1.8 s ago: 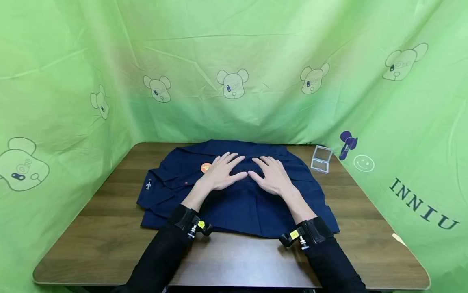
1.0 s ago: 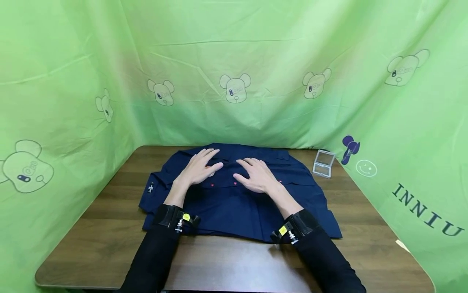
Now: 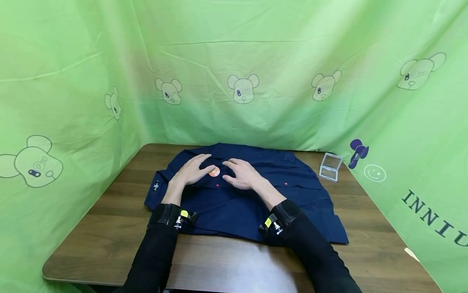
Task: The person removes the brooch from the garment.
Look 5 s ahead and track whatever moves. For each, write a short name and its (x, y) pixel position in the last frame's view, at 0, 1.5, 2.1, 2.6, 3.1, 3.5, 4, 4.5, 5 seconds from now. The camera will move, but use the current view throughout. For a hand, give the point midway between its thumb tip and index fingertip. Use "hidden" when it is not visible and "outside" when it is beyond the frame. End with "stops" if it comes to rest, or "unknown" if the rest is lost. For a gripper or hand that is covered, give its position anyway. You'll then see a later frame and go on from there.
right hand: (227, 170) (218, 174) (216, 173) (216, 171) (216, 168) (217, 166) stops

